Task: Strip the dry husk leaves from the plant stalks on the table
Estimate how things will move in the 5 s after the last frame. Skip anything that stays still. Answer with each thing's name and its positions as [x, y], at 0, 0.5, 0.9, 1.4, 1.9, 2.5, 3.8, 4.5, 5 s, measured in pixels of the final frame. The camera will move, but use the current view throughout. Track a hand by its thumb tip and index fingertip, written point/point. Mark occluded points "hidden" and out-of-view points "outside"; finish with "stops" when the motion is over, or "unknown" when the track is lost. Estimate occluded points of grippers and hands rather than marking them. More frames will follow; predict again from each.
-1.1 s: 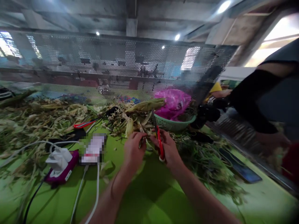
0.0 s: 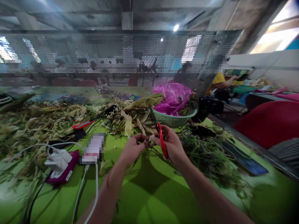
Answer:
red and yellow handled scissors: [160, 133] [162, 132] [164, 142] [155, 148] [158, 148] [156, 140] [161, 136] [162, 137] [160, 150]
small dried plant sprig: [149, 141] [148, 139] [135, 129] [137, 131] [138, 133] [143, 138] [148, 140] [147, 142] [137, 132]
left hand: [152, 142]/[149, 141] [149, 139]/[147, 140] [136, 130]/[135, 132] [138, 132]/[136, 133] [138, 131]/[138, 133] [143, 133]/[143, 133] [148, 140]/[145, 139] [148, 141]/[146, 139] [137, 132]/[134, 131]
right hand: [152, 138]/[155, 128] [154, 136]/[155, 128] [155, 145]/[155, 136] [148, 150]/[149, 143] [151, 149]/[152, 148] [148, 148]/[150, 137] [153, 139]/[156, 131] [153, 142]/[156, 132] [151, 151]/[148, 137]

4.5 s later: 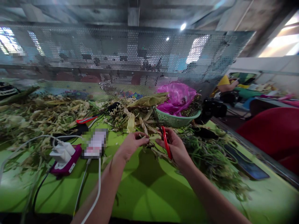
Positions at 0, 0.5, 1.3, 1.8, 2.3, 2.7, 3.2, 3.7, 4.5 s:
red and yellow handled scissors: [165, 136] [161, 149] [162, 146] [163, 140] [165, 139] [166, 138] [169, 155] [169, 155] [178, 144]
small dried plant sprig: [149, 140] [141, 130] [141, 130] [149, 137] [151, 142] [146, 139] [141, 134] stops
left hand: [151, 139]/[149, 137] [141, 129]/[138, 129] [143, 130]/[139, 130] [148, 134]/[143, 134] [153, 142]/[153, 139] [149, 135]/[147, 138] [144, 131]/[142, 133] [145, 132]/[144, 133] [142, 133]/[145, 132]
right hand: [156, 140]/[160, 130] [153, 149]/[151, 135] [152, 144]/[153, 142] [153, 141]/[158, 132] [156, 142]/[158, 132] [157, 143]/[160, 133] [163, 158]/[162, 151] [163, 158]/[162, 155] [179, 147]/[176, 136]

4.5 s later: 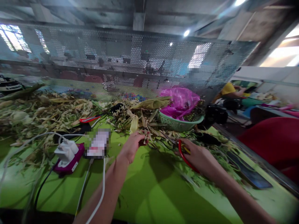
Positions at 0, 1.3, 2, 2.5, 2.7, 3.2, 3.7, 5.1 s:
red and yellow handled scissors: [181, 149] [202, 151] stops
small dried plant sprig: [146, 138] [154, 139] [157, 140] [157, 140] [156, 140] [155, 142] [152, 143] [154, 139]
left hand: [147, 136]/[149, 135] [153, 137]/[152, 139] [155, 141]/[154, 142] [155, 141]/[153, 142] [155, 141]/[154, 142] [153, 143]/[153, 144] [152, 144]/[151, 146] [155, 141]/[153, 141]
right hand: [182, 151]/[179, 140] [158, 140]/[161, 142] [162, 140]/[164, 140] [166, 139]/[167, 139] [168, 137]/[167, 134] [158, 140]/[161, 143] [166, 134]/[166, 131] [160, 138]/[157, 133]

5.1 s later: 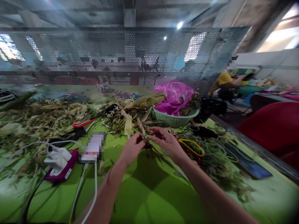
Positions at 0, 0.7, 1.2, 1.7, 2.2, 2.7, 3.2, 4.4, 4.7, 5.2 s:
left hand: [148, 140]/[147, 140] [155, 142]/[155, 140] [153, 141]/[152, 141] [152, 143]/[153, 143] [146, 138]/[145, 133] [145, 137]/[143, 133] [146, 137]/[144, 133] [146, 140]/[144, 135] [146, 140]/[144, 135] [142, 138]/[143, 133]
right hand: [152, 137]/[150, 131] [153, 136]/[155, 137] [152, 137]/[153, 137] [155, 134]/[155, 134] [147, 143]/[148, 142] [148, 143]/[149, 142] [149, 143]/[149, 143] [148, 143]/[148, 143] [146, 142]/[148, 144] [145, 147]/[146, 147]

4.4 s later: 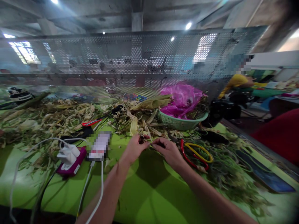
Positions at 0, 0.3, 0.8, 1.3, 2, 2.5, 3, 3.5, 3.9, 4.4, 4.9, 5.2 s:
small dried plant sprig: [149, 142] [150, 143] [147, 143] [146, 140] [153, 141] [147, 139] [150, 142] [147, 141] [125, 117] [122, 100] [130, 102] hidden
left hand: [151, 143]/[150, 138] [151, 143]/[150, 137] [147, 141]/[148, 136] [148, 138]/[146, 134] [152, 139]/[151, 138] [147, 135]/[147, 136] [151, 138]/[150, 137] [150, 137]/[148, 137] [132, 118]/[130, 120] [129, 101]/[128, 103] [133, 106]/[131, 102] [131, 105]/[127, 109]
right hand: [153, 145]/[153, 146] [152, 145]/[153, 147] [150, 150]/[151, 149] [152, 148]/[151, 145] [153, 144]/[155, 142] [152, 144]/[151, 140] [152, 147]/[156, 147] [149, 149]/[155, 149] [153, 145]/[158, 147] [153, 149]/[158, 150] [153, 150]/[158, 152] [152, 153]/[156, 155]

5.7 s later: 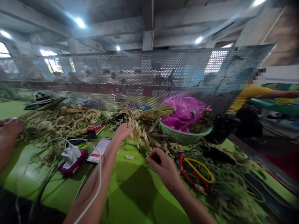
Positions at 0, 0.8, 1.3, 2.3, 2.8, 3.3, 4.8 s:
pale dry husk with stalk: [135, 132] [151, 146] [153, 144] [161, 147] [165, 151] [154, 152] [146, 155]
left hand: [133, 130]/[133, 130] [144, 141]/[145, 141] [146, 142]/[148, 142] [133, 133]/[134, 136] unknown
right hand: [148, 158]/[150, 159] [157, 148]/[158, 147] [159, 146]/[163, 145] [164, 149]/[166, 145] [165, 145]/[168, 142] [152, 151]/[152, 146] [193, 138]/[196, 140]

